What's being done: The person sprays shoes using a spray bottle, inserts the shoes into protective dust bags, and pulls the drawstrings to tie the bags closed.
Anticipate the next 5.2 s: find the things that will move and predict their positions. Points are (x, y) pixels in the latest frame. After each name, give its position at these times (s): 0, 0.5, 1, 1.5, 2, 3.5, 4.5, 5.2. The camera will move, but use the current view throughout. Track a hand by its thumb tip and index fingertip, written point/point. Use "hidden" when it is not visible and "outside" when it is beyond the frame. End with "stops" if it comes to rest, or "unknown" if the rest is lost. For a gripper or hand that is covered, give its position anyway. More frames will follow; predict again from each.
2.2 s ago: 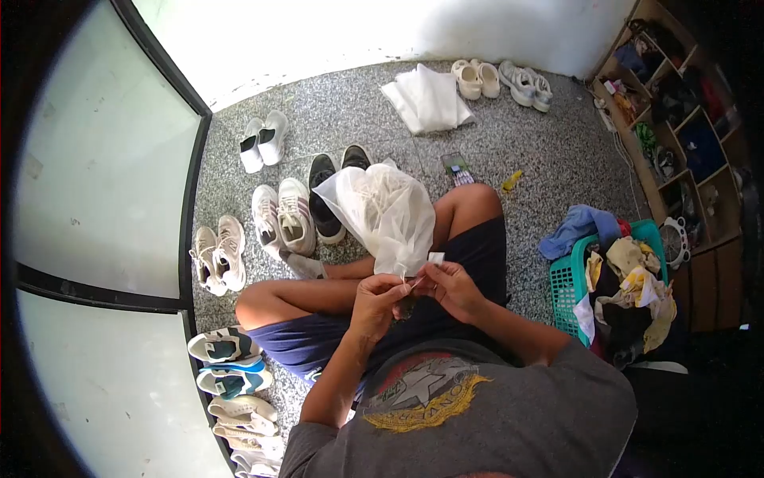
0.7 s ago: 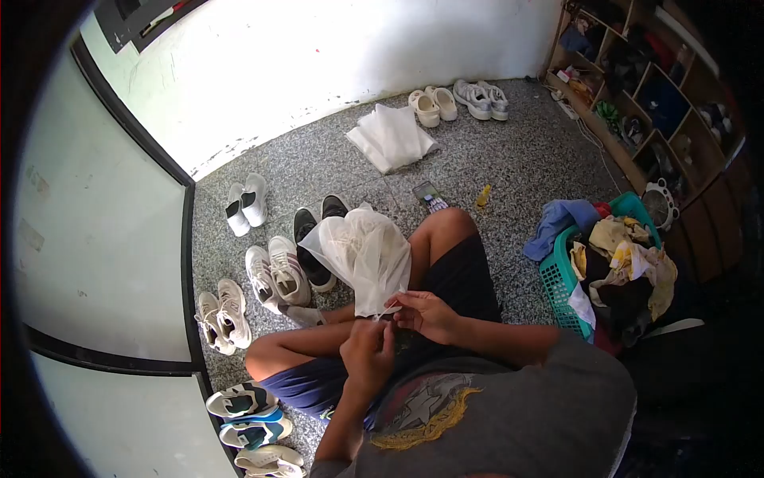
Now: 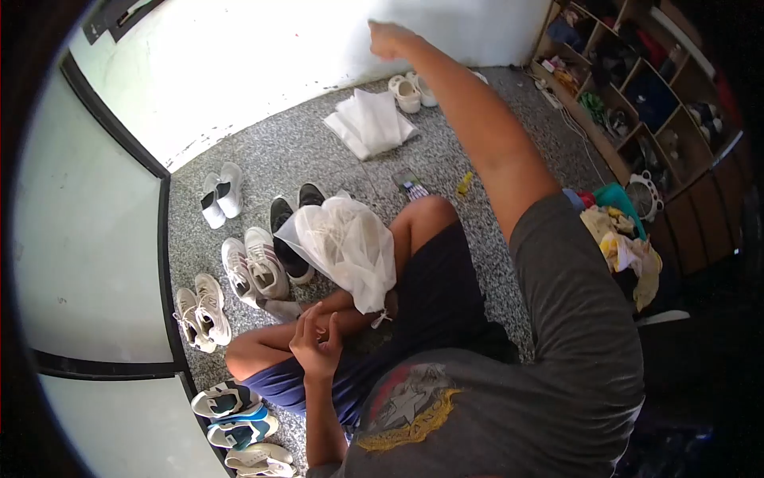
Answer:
white dust bag with cream sneakers: (344, 249) (344, 249) (344, 249) (333, 248) (330, 247) (279, 160) stops
right hand: (377, 44)/(373, 29) (377, 55)/(369, 38) (334, 33)/(321, 22) (357, 280)/(345, 255) (348, 272)/(346, 258) (308, 86)/(304, 78) (228, 221)/(224, 210) (235, 213)/(232, 198)

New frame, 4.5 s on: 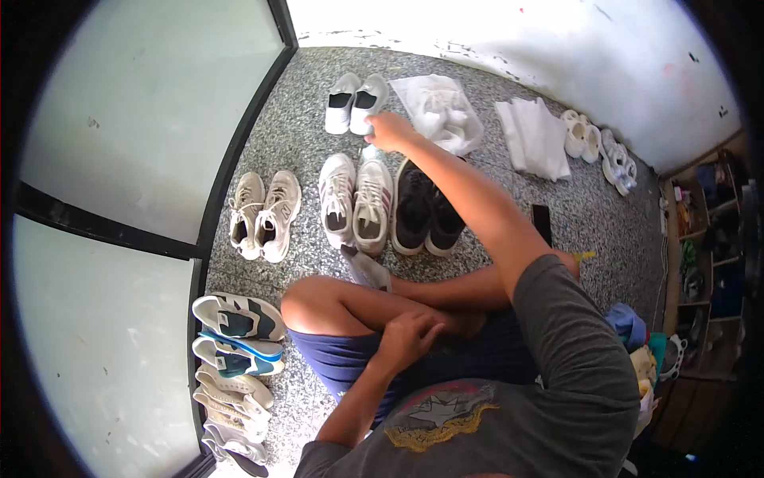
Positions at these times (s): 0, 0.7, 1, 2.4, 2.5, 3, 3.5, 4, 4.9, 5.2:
pair of white slip-on shoes: (356, 104) (368, 114) stops
small yellow spray bottle: (584, 256) (584, 256) (584, 256) (442, 202) (434, 207) (381, 108) (505, 156) (587, 204) (590, 246) (590, 246)
white drawstring dust bag: (538, 137) (538, 137) (538, 137) (538, 137) (538, 137) (538, 137) (538, 137) (538, 137) (546, 143) (563, 145)
left hand: (441, 328)/(436, 323) (447, 321)/(439, 314) (454, 325)/(444, 319) (442, 238)/(431, 230) (436, 237)/(422, 231) (425, 234)/(418, 238) (421, 234)/(423, 241) (449, 256)/(440, 264) (465, 281)/(461, 279) (484, 273)/(480, 279)
right hand: (366, 142)/(366, 126) (370, 135)/(374, 117) (450, 172)/(445, 145) (447, 162)/(438, 208) (448, 167)/(429, 206) (373, 103)/(387, 117) (405, 94)/(418, 109) (581, 200)/(582, 201) (544, 167)/(547, 164) (578, 151)/(574, 148)

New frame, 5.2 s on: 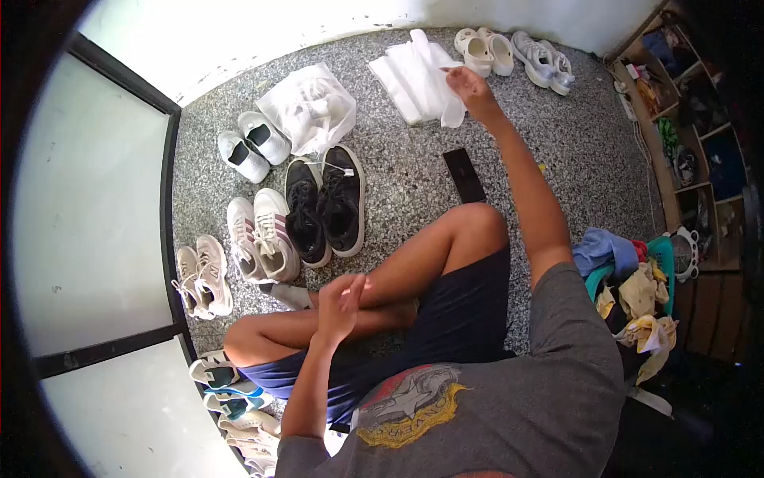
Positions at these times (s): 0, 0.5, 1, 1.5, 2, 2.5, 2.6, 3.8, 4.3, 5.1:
white drawstring dust bag: (439, 76) (338, 237) (353, 278) (343, 313) (355, 319) (344, 333) (341, 330) (346, 343) (300, 335) (290, 311)
left hand: (363, 277)/(368, 281) (331, 279)/(335, 258) (348, 323)/(329, 303) (290, 308)/(303, 303) (327, 324)/(300, 298) (293, 331)/(276, 318) (289, 334)/(270, 321) (295, 342)/(305, 343) (243, 346)/(227, 347) (243, 339)/(241, 340)
right hand: (445, 79)/(442, 77) (405, 251)/(407, 229) (330, 275)/(326, 261) (344, 275)/(333, 257) (345, 301)/(339, 290) (298, 307)/(293, 295) (305, 307)/(299, 295) (314, 348)/(306, 338) (275, 316)/(274, 307) (293, 304)/(290, 303)

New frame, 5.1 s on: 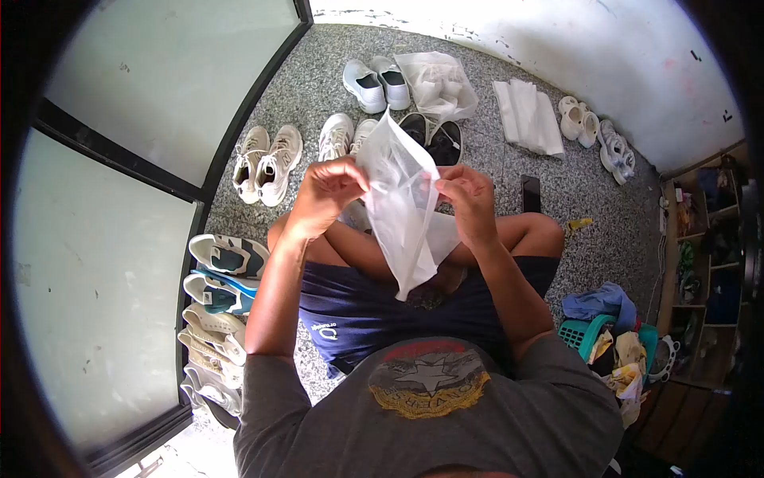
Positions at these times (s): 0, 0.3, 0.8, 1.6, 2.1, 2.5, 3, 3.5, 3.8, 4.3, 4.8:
pair of white slip-on shoes: (376, 85) (376, 85) (375, 84) (449, 151) (485, 214) (477, 236) (435, 202) (470, 183) (495, 180) (513, 172) (492, 159)
white drawstring dust bag: (400, 203) (349, 175) (289, 58) (332, 128) (404, 147) (403, 192) (421, 190) (466, 168) (488, 158) (514, 172) (493, 188)
left hand: (365, 191)/(368, 188) (287, 139)/(297, 123) (264, 64)/(284, 46) (321, 98)/(334, 90) (390, 168)/(435, 146) (440, 223)/(467, 202) (467, 268)/(489, 244) (482, 279)/(511, 256) (464, 247)/(494, 214) (478, 260)/(454, 217) (495, 312)/(519, 301)
right hand: (438, 184)/(435, 182) (402, 165)/(400, 160) (370, 98)/(378, 78) (508, 201)/(515, 171) (517, 284)/(531, 252) (486, 301)/(501, 270) (449, 279)/(462, 255) (471, 253)/(479, 233) (489, 245)/(499, 227) (533, 216)/(533, 204) (497, 234)/(510, 216)

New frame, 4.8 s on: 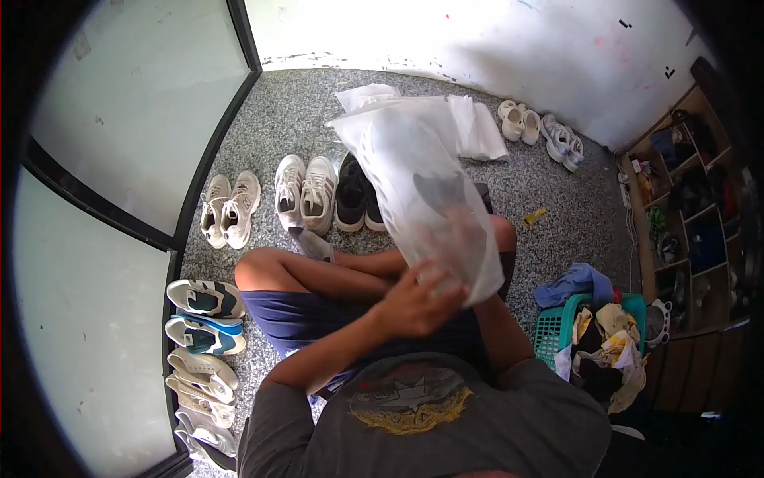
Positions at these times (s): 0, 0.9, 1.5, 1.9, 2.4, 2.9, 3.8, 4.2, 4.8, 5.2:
pair of white slip-on shoes: (418, 167) (382, 233) (424, 262) (442, 265) (442, 265) (442, 265) (413, 230) (412, 233) (419, 227) (416, 227)
white drawstring dust bag: (420, 191) (403, 258) (445, 279) (444, 288) (452, 273) (461, 260) (465, 240) (447, 233) (449, 225) (446, 223)
left hand: (444, 302)/(462, 286) (443, 370)/(466, 351) (473, 376)/(495, 356) (485, 267)/(483, 253) (473, 238)/(467, 236) (469, 209)/(462, 209) (494, 204)/(497, 189) (491, 288)/(514, 273) (495, 286)/(495, 281) (488, 284)/(490, 279)
right hand: (436, 234)/(446, 215) (422, 282)/(416, 255) (465, 335)/(456, 314) (517, 284)/(514, 287) (519, 235)/(513, 235) (544, 249)/(535, 264) (508, 298)/(505, 302) (501, 294)/(499, 298) stops

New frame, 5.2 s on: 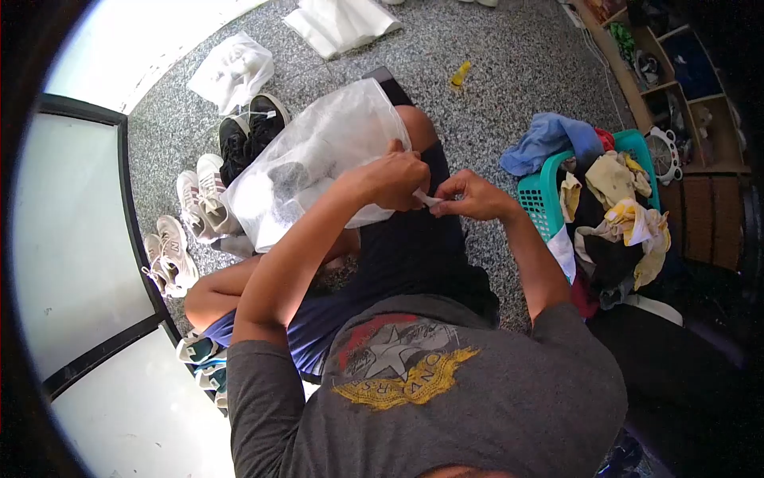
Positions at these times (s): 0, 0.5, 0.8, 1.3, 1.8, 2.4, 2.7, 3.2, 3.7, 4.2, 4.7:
pair of white slip-on shoes: (289, 190) (283, 188) (285, 182) (290, 170) (294, 158) (292, 139) (272, 163) (261, 195) (252, 224) (248, 230) (250, 232)
white drawstring dust bag: (322, 161) (317, 158) (319, 156) (324, 144) (333, 137) (316, 135) (298, 159) (271, 230) (259, 214) (261, 218) (263, 223)
left hand: (412, 205)/(414, 196) (416, 197)/(414, 201) (413, 201)/(413, 204) (413, 188)/(409, 189) (420, 186)/(412, 190) (378, 138)/(389, 122) (363, 135)/(372, 116) (270, 146)/(273, 132) (299, 200)/(311, 186) (332, 220)/(325, 200) (338, 266)/(325, 253)
right hand: (436, 212)/(440, 212) (431, 206)/(438, 209) (435, 202)/(440, 209) (439, 189)/(443, 203) (438, 187)/(448, 202) (517, 166)/(512, 187) (523, 197)/(521, 216) outside/(320, 21) (374, 181)/(371, 214) (351, 183)/(335, 181) (283, 206)/(266, 182)

